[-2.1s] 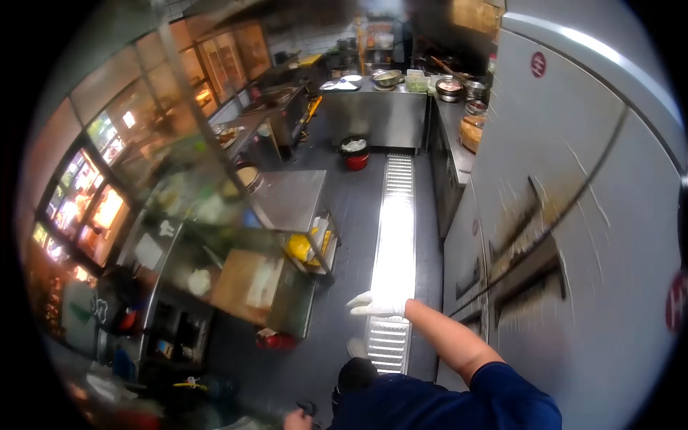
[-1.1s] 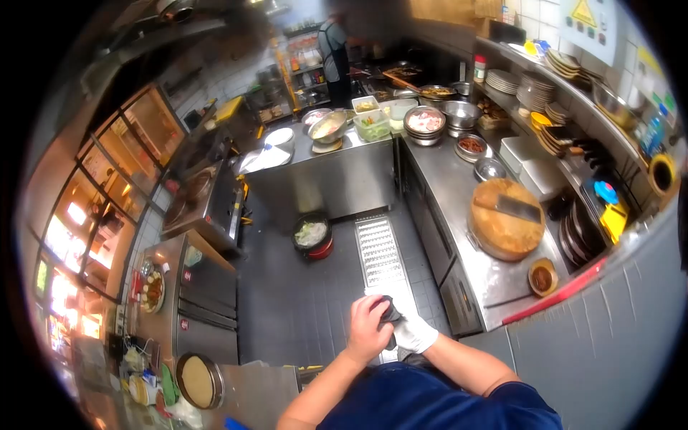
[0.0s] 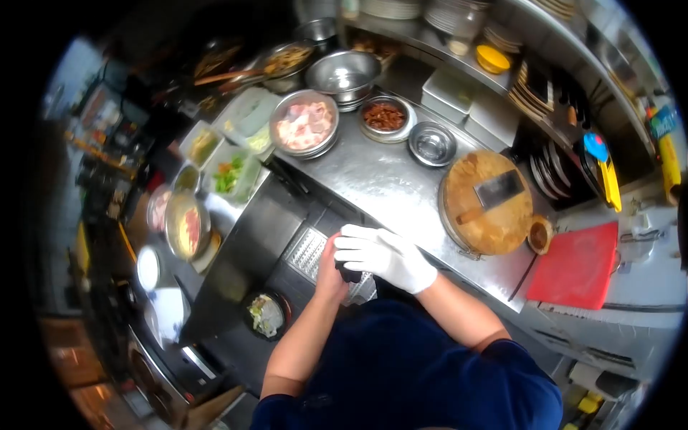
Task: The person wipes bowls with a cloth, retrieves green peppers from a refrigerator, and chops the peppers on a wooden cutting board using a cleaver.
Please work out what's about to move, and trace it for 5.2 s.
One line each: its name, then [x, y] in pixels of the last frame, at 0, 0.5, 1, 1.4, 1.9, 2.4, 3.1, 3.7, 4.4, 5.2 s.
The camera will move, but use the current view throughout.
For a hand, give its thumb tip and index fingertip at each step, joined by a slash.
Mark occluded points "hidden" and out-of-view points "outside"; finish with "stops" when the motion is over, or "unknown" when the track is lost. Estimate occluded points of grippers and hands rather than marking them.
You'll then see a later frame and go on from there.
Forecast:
dark cloth: [348, 266] [363, 181] [376, 166] stops
small steel bowl: [432, 144] [432, 144] [432, 144] [436, 144] [225, 127] [209, 141] [213, 148] [216, 146] [315, 50] [353, 48]
bunch of pale yellow vegetable strips: hidden hidden hidden [157, 83] [157, 83] [157, 83] [157, 83] [212, 136] [317, 48] [350, 89]
left hand: [341, 242]/[347, 232] [353, 162]/[353, 159] [357, 177]/[354, 177] [299, 166]/[302, 166] [222, 143]/[220, 141] [207, 155]/[205, 157] [207, 160]/[205, 159] [211, 162]/[208, 157] [300, 62]/[295, 38] [332, 50]/[355, 37]
right hand: [379, 230]/[347, 231] [405, 184]/[392, 187] [433, 166]/[422, 171] [438, 168]/[436, 168] [278, 108]/[289, 94] [353, 119]/[363, 115] [330, 98]/[331, 95] [379, 125]/[378, 122] [417, 196]/[418, 190] [429, 239]/[430, 235]

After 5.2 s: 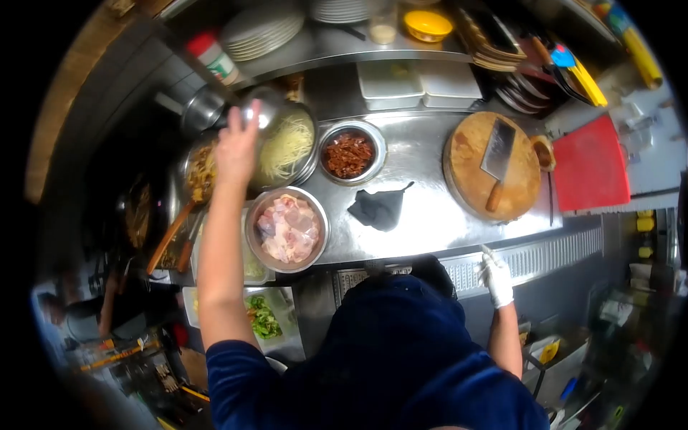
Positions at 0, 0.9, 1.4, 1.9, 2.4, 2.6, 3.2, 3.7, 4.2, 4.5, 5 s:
dark cloth: [377, 209] [372, 203] [357, 230] stops
small steel bowl: [261, 114] [409, 181] stops
left hand: [241, 138]/[256, 103] [404, 202]/[385, 188] [366, 242]/[357, 231] [368, 244]/[357, 232] [366, 243]/[356, 232] stops
right hand: [485, 256]/[480, 247] [521, 206]/[516, 196] [455, 174]/[445, 146] [345, 164]/[324, 146] [344, 136]/[338, 131] [342, 130]/[335, 123] [335, 169]/[323, 146] [340, 140]/[336, 136] [341, 128]/[336, 124] [346, 145]/[341, 141] [340, 127]/[333, 123]

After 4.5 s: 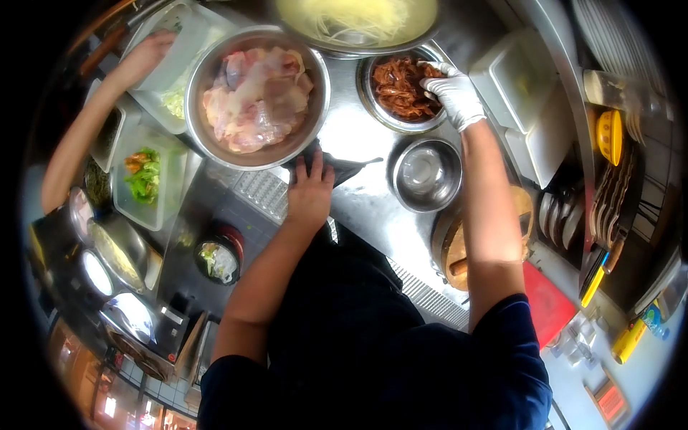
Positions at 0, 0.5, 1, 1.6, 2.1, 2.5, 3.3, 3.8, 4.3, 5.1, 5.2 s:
small steel bowl: [426, 174] [426, 174] [426, 174] [426, 174] [426, 174] [426, 174] [426, 174] [426, 174] [435, 236] [446, 373] [442, 381]
handful of marinated meat: [430, 74] [462, 65] [436, 80] [472, 69] [446, 78] [468, 83] [438, 81] [538, 210] [497, 313] [463, 387] [458, 393]
left hand: [324, 187]/[327, 168] [325, 184]/[327, 167] [324, 184]/[326, 169] [323, 186]/[327, 165] [324, 187]/[328, 167] [323, 185]/[327, 168] [327, 199]/[328, 172] [378, 204]/[378, 169] [405, 242]/[413, 226] [442, 372]/[451, 364] [442, 378]/[449, 372]
right hand: [423, 81]/[421, 69] [458, 70]/[454, 56] [422, 87]/[425, 68] [471, 73]/[466, 57] [436, 77]/[432, 66] [461, 81]/[459, 70] [428, 90]/[430, 78] [540, 212]/[546, 195] [492, 320]/[498, 303] [462, 391]/[470, 382] [456, 396]/[463, 389]

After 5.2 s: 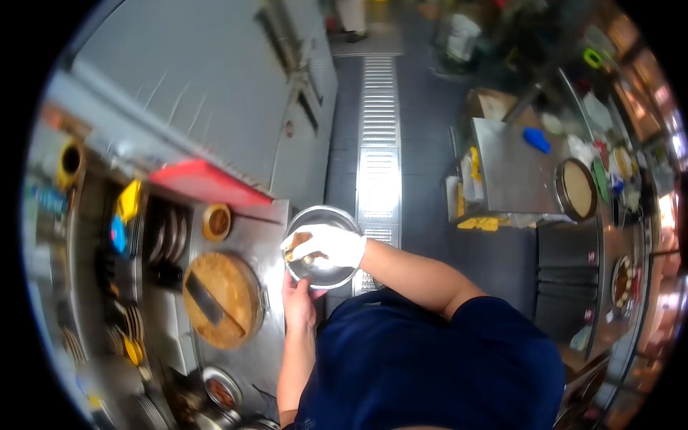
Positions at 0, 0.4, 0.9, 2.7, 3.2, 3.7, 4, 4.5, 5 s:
small steel bowl: [324, 247] [408, 162] [466, 109] [506, 128] stops
handful of marinated meat: [299, 243] [406, 147] [487, 98] [509, 124] [512, 141] [513, 89] [431, 32] [340, 1] hidden
grey upper refrigerator door: [296, 21] [296, 21] [296, 21] outside outside stops
left hand: [308, 276]/[302, 260] [387, 176]/[386, 162] [448, 110]/[452, 105] [353, 10]/[350, 6] [397, 3]/[396, 0] [317, 4]/[315, 4] [295, 9]/[293, 10] [296, 8]/[294, 11] outside
right hand: [297, 254]/[285, 247] [406, 147]/[401, 140] [485, 94]/[485, 91] [511, 124]/[510, 120] [514, 140]/[514, 137] [512, 92]/[513, 87] [436, 31]/[436, 31] [341, 1]/[337, 0] outside

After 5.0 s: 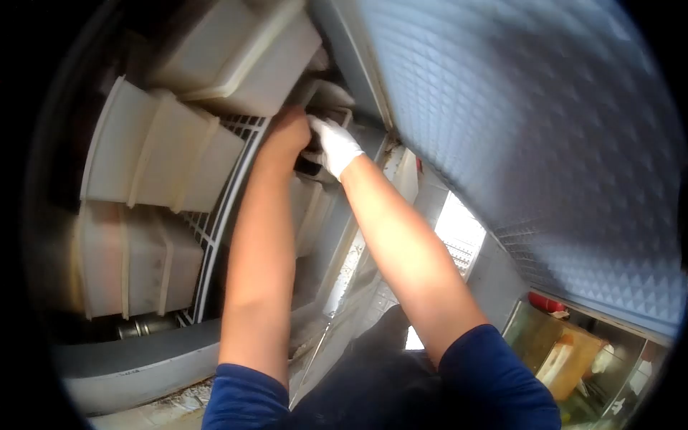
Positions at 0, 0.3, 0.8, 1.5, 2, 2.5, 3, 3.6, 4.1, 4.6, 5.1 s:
grey upper refrigerator door: [527, 150] [527, 150] [527, 150] [565, 388] outside outside outside hidden hidden hidden hidden
translucent plastic container lid: [317, 97] [307, 114] [341, 139] hidden hidden hidden hidden hidden hidden hidden hidden
left hand: [298, 122]/[298, 119] [330, 144]/[325, 136] [476, 248]/[473, 235] [556, 361]/[557, 346] outside/[386, 428] outside outside outside outside outside outside
right hand: [313, 118]/[316, 116] [396, 180]/[377, 173] [537, 415]/[529, 424] outside outside outside outside outside outside outside [246, 417]/[247, 418]

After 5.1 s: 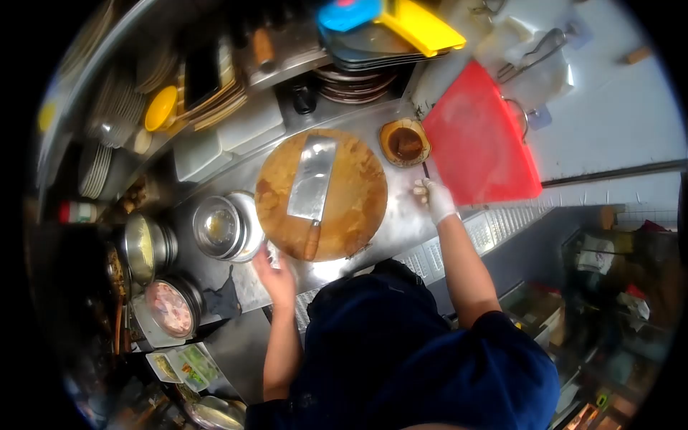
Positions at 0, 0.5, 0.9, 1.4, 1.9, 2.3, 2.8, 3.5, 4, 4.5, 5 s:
pair of dark chopsticks: [426, 172] [427, 177] [427, 180] [397, 202] [218, 216] [172, 217] [126, 263] hidden hidden hidden hidden
left hand: [278, 256]/[262, 243] [320, 235]/[313, 220] [318, 237]/[313, 223] [335, 258]/[326, 240] [242, 254]/[248, 256] [180, 233]/[188, 232] [143, 284]/[146, 287] [173, 201]/[152, 191] [353, 264]/[349, 248] [277, 297]/[269, 286] [269, 299]/[261, 289]
right hand: [424, 179]/[416, 183] [405, 144]/[400, 148] [432, 202]/[439, 201] [390, 221]/[394, 229] [250, 257]/[253, 253] [391, 231]/[389, 231] [425, 229]/[420, 234] [441, 203]/[418, 218] [484, 203]/[476, 214] [399, 180]/[397, 198] [398, 168]/[389, 187]

